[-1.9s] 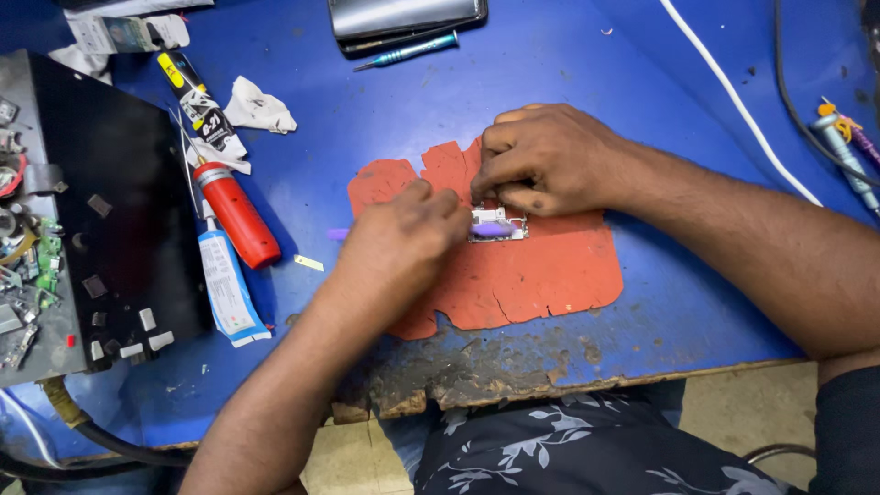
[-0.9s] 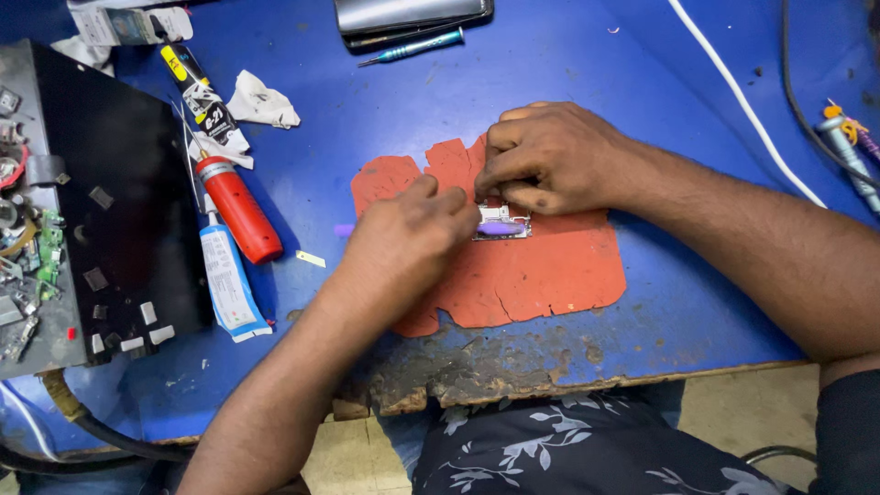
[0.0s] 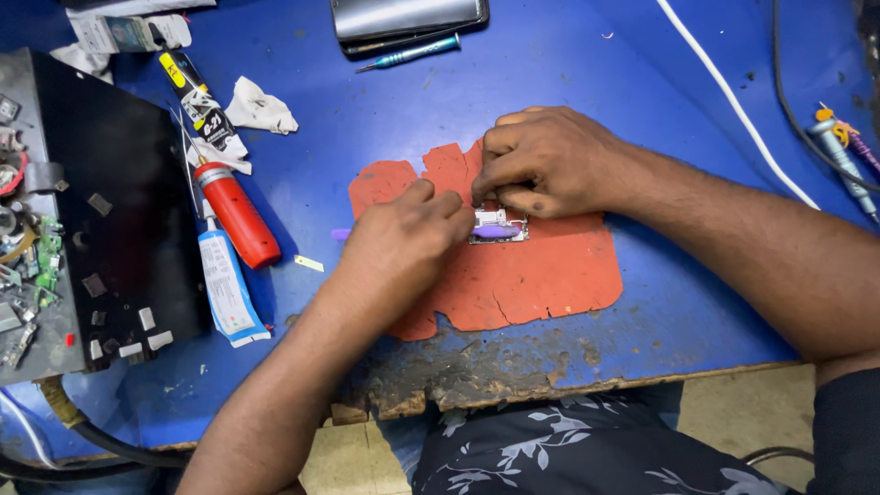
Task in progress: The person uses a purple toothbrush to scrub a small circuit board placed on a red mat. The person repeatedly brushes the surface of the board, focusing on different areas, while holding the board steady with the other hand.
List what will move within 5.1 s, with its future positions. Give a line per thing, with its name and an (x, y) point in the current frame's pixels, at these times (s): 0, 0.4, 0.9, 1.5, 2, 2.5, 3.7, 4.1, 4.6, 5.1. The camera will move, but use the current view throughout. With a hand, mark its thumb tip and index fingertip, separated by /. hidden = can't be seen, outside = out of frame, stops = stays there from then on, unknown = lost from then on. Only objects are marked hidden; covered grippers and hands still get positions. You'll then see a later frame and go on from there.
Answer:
purple toothbrush: (480, 231) (459, 225) (467, 233) (448, 200) (458, 190) (500, 121) (496, 192) (483, 199) (512, 195) (488, 209)
small circuit board: (498, 224) (500, 227) (498, 225) (498, 227) (493, 232) (485, 219) (463, 200) stops
left hand: (438, 233)/(445, 226) (432, 226)/(440, 220) (429, 231)/(435, 226) (423, 210)/(423, 197) (460, 206)/(457, 153) (478, 243)/(471, 201) (456, 236)/(458, 176) (381, 156)/(398, 141) (415, 193)/(446, 183) (418, 200)/(455, 189)
right hand: (508, 197)/(485, 198) (509, 195)/(483, 197) (508, 194)/(486, 198) (501, 196)/(481, 189) (482, 208)/(471, 218) (517, 128)/(513, 125) (541, 200)/(540, 188) (537, 201)/(521, 190) (552, 198)/(533, 184) (551, 212)/(529, 202)

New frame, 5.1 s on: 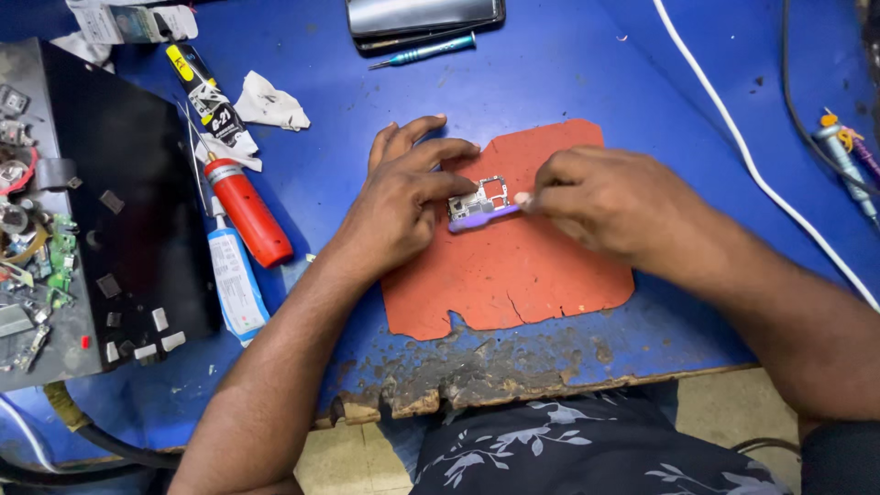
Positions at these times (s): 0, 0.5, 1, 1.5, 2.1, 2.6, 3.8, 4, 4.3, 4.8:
purple toothbrush: (503, 212) (533, 184) (497, 216) (532, 193) (542, 211) (528, 227) (534, 229) (550, 225) (540, 236) (520, 234)
small circuit board: (477, 202) (479, 206) (478, 207) (483, 212) (490, 238) (493, 242) (510, 254) stops
left hand: (432, 202)/(470, 191) (436, 196)/(468, 194) (438, 199)/(471, 194) (435, 199)/(470, 198) (447, 221)/(479, 224) (454, 238)/(472, 230) (454, 245)/(511, 226) (460, 237)/(514, 226) (466, 239)/(512, 228) (468, 236)/(513, 224)
right hand: (567, 215)/(545, 205) (577, 190)/(553, 178) (564, 220)/(542, 210) (568, 203)/(543, 190) (591, 221)/(566, 206) (596, 227)/(563, 209) (595, 240)/(563, 223) (593, 245)/(561, 224) (597, 244)/(556, 229) (584, 249)/(548, 230)

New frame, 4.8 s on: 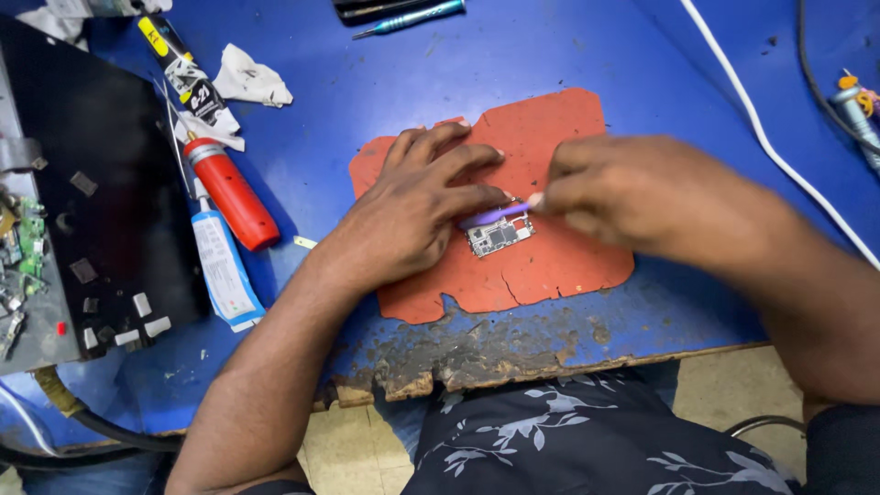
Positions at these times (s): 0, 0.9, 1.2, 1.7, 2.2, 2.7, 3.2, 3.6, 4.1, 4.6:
purple toothbrush: (513, 210) (543, 206) (543, 206) (510, 229) (545, 205) (514, 225) (541, 207) (517, 224) (539, 217) (513, 226)
right hand: (580, 225)/(542, 206) (593, 217)/(554, 202) (590, 218)/(558, 201) (588, 229)/(563, 212) (590, 221)/(562, 202) (583, 234)/(563, 217) (583, 223)/(554, 203) (575, 235)/(542, 212) (583, 234)/(549, 215) (579, 229)/(549, 213)

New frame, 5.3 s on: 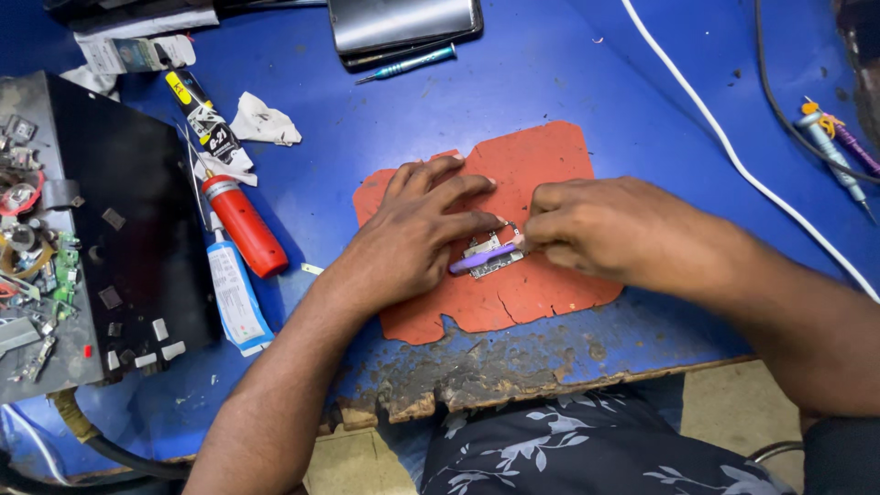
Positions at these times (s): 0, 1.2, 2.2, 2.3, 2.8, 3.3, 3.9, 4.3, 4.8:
purple toothbrush: (500, 252) (529, 235) (527, 235) (505, 250) (532, 230) (507, 239) (505, 248) (503, 249) (521, 237)
left hand: (468, 242)/(497, 225) (463, 243)/(497, 226) (463, 242)/(497, 227) (451, 245)/(496, 224) stops

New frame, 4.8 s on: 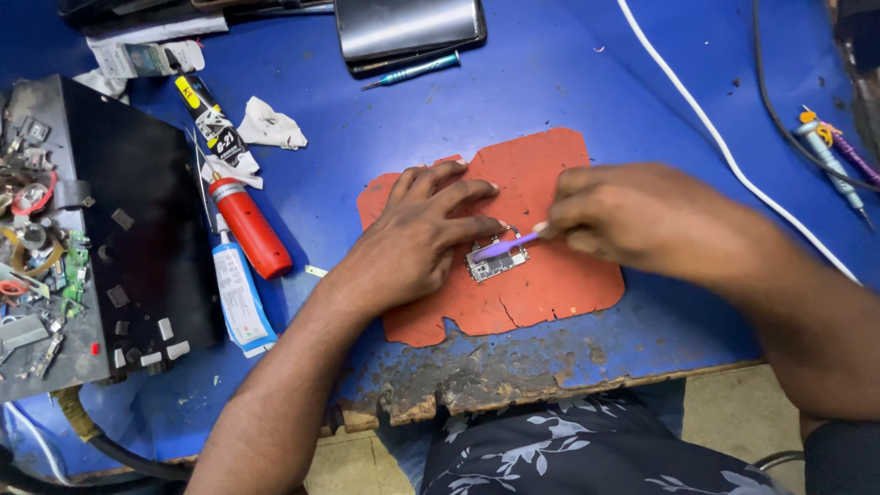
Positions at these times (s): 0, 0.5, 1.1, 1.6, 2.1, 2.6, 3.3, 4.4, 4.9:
purple toothbrush: (523, 241) (517, 247) (497, 251) (527, 238) (502, 253) (528, 237) (519, 241) (515, 248) (512, 237)
right hand: (562, 254)/(532, 236) (560, 260)/(533, 241) (555, 257)/(531, 240) (573, 248)/(551, 234) (556, 263)/(535, 246) (575, 248)/(551, 230) (566, 249)/(530, 234) (564, 252)/(532, 236) (556, 249)/(521, 233)

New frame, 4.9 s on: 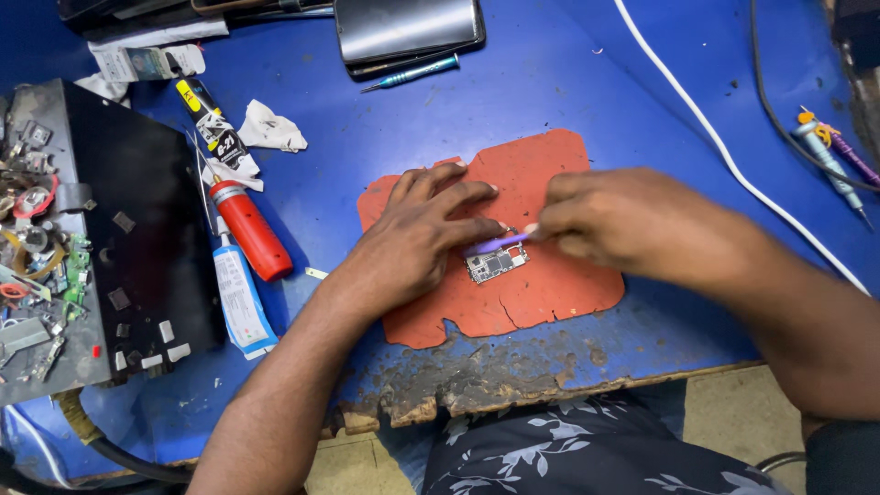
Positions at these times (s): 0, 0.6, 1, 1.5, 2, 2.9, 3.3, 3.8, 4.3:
purple toothbrush: (513, 239) (523, 242) (508, 252) (526, 245) (502, 256) (507, 245) (503, 256) (527, 241) (500, 255)
right hand: (556, 251)/(522, 236) (560, 257)/(531, 241) (556, 259)/(529, 245) (568, 256)/(543, 238) (560, 258)/(532, 244) (554, 252)/(525, 238) (563, 259)/(546, 245) (564, 252)/(541, 235) (553, 264)/(534, 244)

